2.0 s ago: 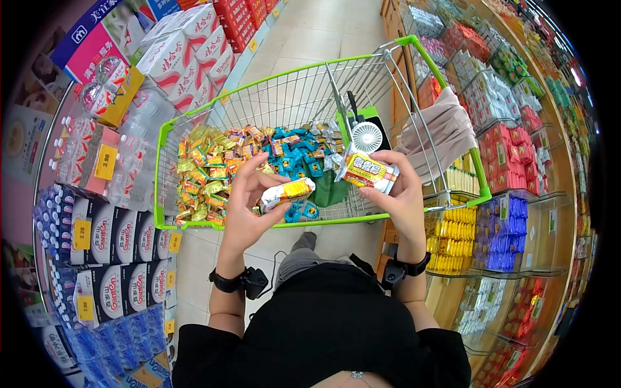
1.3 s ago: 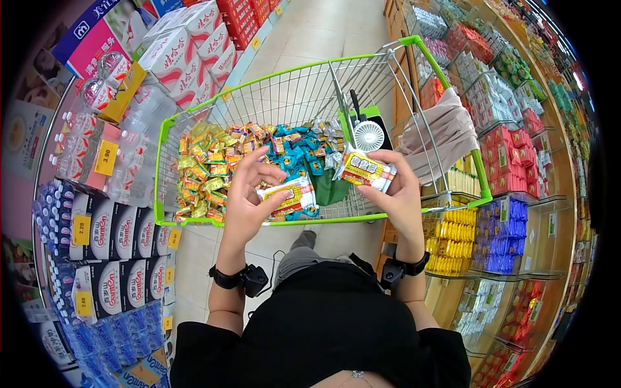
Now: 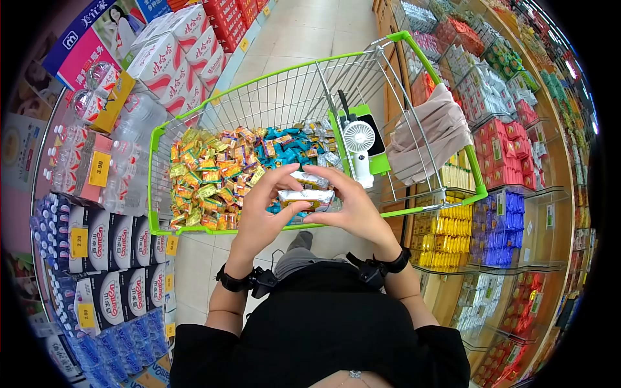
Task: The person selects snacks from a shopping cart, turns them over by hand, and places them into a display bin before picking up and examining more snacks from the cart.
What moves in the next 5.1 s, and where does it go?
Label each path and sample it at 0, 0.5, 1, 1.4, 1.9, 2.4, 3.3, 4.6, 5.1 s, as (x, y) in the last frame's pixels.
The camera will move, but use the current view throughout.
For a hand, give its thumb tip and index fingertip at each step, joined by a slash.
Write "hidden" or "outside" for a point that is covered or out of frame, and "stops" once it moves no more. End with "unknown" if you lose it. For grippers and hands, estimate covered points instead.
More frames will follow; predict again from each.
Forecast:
white and yellow snack packet: (306, 199) (304, 194) (307, 192) (313, 185) (330, 178) (384, 207) (443, 304) (451, 375) (476, 352)
white and yellow snack packet: (310, 179) (305, 179) (307, 177) (315, 172) (332, 166) (389, 195) (449, 296) (456, 373) (481, 350)
left hand: (306, 204)/(294, 163) (303, 197)/(298, 173) (302, 200)/(286, 154) (304, 193)/(299, 159) (322, 187)/(325, 142) (373, 215)/(388, 185) (432, 305)/(453, 288) (447, 372)/(460, 369) (472, 350)/(484, 346)
right hand: (308, 218)/(309, 167) (306, 208)/(304, 168) (310, 203)/(309, 166) (315, 196)/(316, 162) (331, 189)/(338, 156) (383, 217)/(397, 188) (440, 311)/(458, 294) (447, 378)/(459, 375) (473, 357)/(482, 355)

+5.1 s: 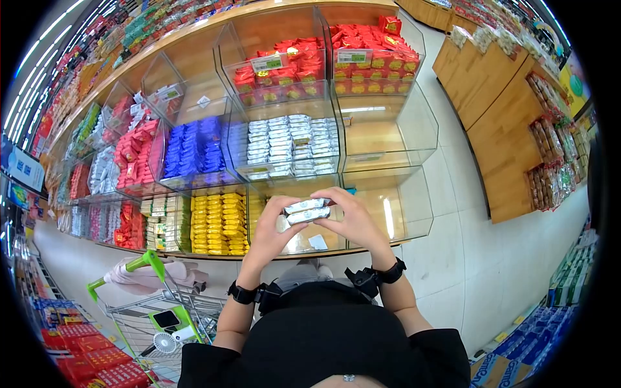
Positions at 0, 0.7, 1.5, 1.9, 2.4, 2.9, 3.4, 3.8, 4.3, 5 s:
white and yellow snack packet: (309, 215) (290, 126) (304, 140) (305, 145) (305, 146) (308, 147) (310, 147) hidden hidden hidden
white and yellow snack packet: (306, 206) (288, 118) (303, 135) (305, 139) (305, 141) (307, 143) (310, 141) hidden hidden hidden
left hand: (305, 224)/(299, 201) (287, 135)/(284, 114) (301, 145)/(300, 134) (300, 146)/(303, 138) (296, 146)/(301, 143) (298, 152)/(300, 151) (305, 148)/(305, 141) (301, 141)/(300, 145) (257, 115)/(265, 112) (270, 225)/(276, 219)
right hand: (317, 219)/(317, 196) (303, 128)/(302, 108) (312, 133)/(311, 128) (313, 139)/(312, 131) (312, 144)/(313, 134) (314, 149)/(314, 139) (314, 142)/(312, 138) (313, 131)/(311, 128) (319, 131)/(318, 127) (298, 210)/(296, 206)

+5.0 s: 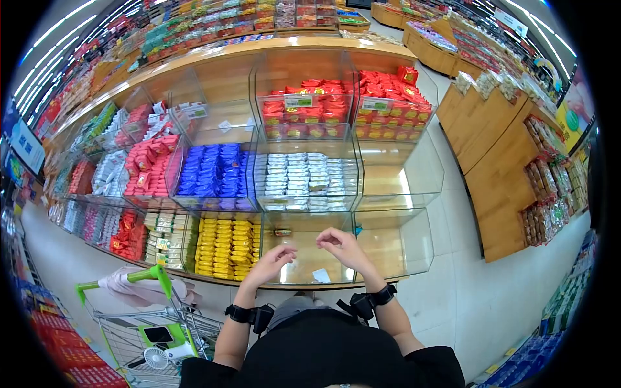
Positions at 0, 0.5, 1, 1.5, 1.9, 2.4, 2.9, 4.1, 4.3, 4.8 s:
left hand: (291, 254)/(295, 249) (275, 296)/(277, 287) (248, 335)/(248, 326) (235, 355)/(233, 346) (214, 382)/(213, 374) outside outside (209, 347)/(210, 346) (211, 343)/(213, 343) (214, 344)/(215, 344)
right hand: (321, 241)/(319, 238) (309, 283)/(306, 279) (275, 311)/(270, 309) (244, 331)/(240, 329) (207, 366)/(204, 366) outside outside (198, 374)/(197, 373) (196, 375)/(194, 372) (203, 379)/(201, 375)

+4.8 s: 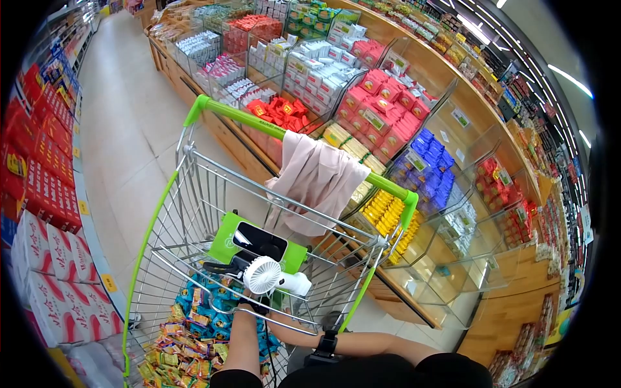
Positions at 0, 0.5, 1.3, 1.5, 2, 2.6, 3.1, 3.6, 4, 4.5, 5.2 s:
white, yellow and red snack packet: hidden hidden hidden hidden hidden hidden (218, 330) (217, 373) outside outside outside
white and yellow snack packet: hidden hidden hidden hidden hidden hidden hidden outside (379, 387) (433, 362) (447, 335)
left hand: (264, 282)/(263, 282) (264, 286)/(268, 287) (257, 293)/(264, 296) (243, 282)/(246, 284) (244, 274)/(243, 276) (235, 299)/(235, 301) (220, 328)/(215, 331) (220, 379)/(206, 377) outside outside outside
right hand: (274, 325)/(273, 318) (274, 323)/(276, 322) (282, 322)/(282, 319) (280, 327)/(280, 324) (277, 328)/(277, 321) (277, 332)/(277, 330) (261, 348)/(260, 346) outside (389, 385)/(392, 362) (439, 359)/(451, 332) (448, 342)/(463, 301)

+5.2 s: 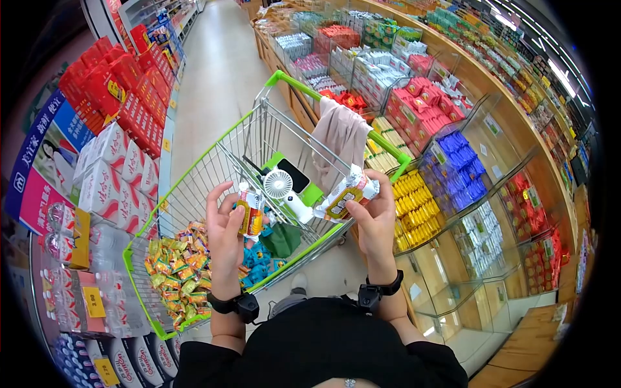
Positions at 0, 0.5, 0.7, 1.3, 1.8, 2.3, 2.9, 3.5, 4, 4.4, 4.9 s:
white, yellow and red snack packet: (249, 212) (255, 210) (258, 213) (289, 223) (369, 248) (412, 253) (462, 279) (485, 293) (504, 275) (515, 248) (538, 225)
white and yellow snack packet: (346, 196) (348, 194) (354, 195) (371, 199) (392, 219) (429, 240) (466, 268) (489, 286) (508, 270) (518, 244) (541, 221)
left hand: (240, 204)/(231, 180) (245, 200)/(236, 180) (249, 205)/(240, 184) (283, 229)/(280, 207) (365, 254)/(368, 236) (407, 261)/(408, 240) (453, 284)/(464, 255) (476, 295)/(491, 276) (497, 275)/(508, 261) (509, 246)/(517, 235) (532, 223)/(539, 215)
right hand: (345, 202)/(364, 167) (348, 199)/(364, 167) (354, 199)/(371, 168) (373, 206)/(387, 179) (397, 228)/(400, 205) (435, 252)/(434, 227) (459, 289)/(468, 261) (481, 302)/(494, 281) (502, 284)/(516, 267) (515, 258)/(528, 247) (539, 234)/(546, 227)

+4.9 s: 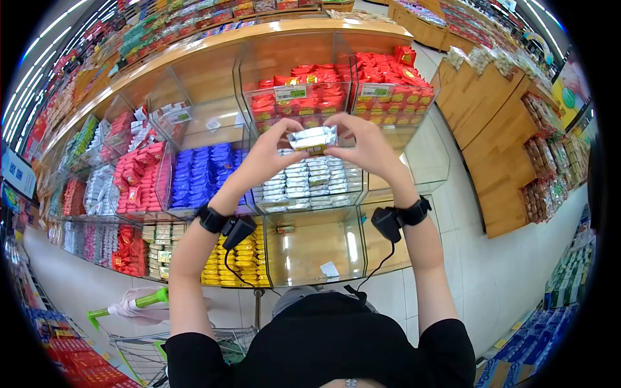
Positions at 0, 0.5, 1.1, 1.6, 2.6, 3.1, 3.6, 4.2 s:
white, yellow and red snack packet: (314, 144) (318, 155) (321, 186) (324, 186) (323, 188) (326, 188) (324, 185) hidden
white and yellow snack packet: (312, 134) (317, 150) (321, 179) (323, 180) (322, 182) (324, 182) (324, 179) hidden
left hand: (305, 154)/(303, 130) (313, 159)/(310, 145) (316, 194)/(317, 179) (318, 187)/(319, 178) (317, 195)/(318, 195) (320, 194)/(319, 193) (320, 187)/(321, 188) (285, 189)/(290, 182)
right hand: (331, 148)/(330, 124) (330, 153)/(329, 140) (332, 187)/(328, 177) (326, 178)/(329, 176) (329, 184)/(327, 177) (329, 186)/(331, 174) (330, 186)/(332, 183) (314, 196)/(312, 193)

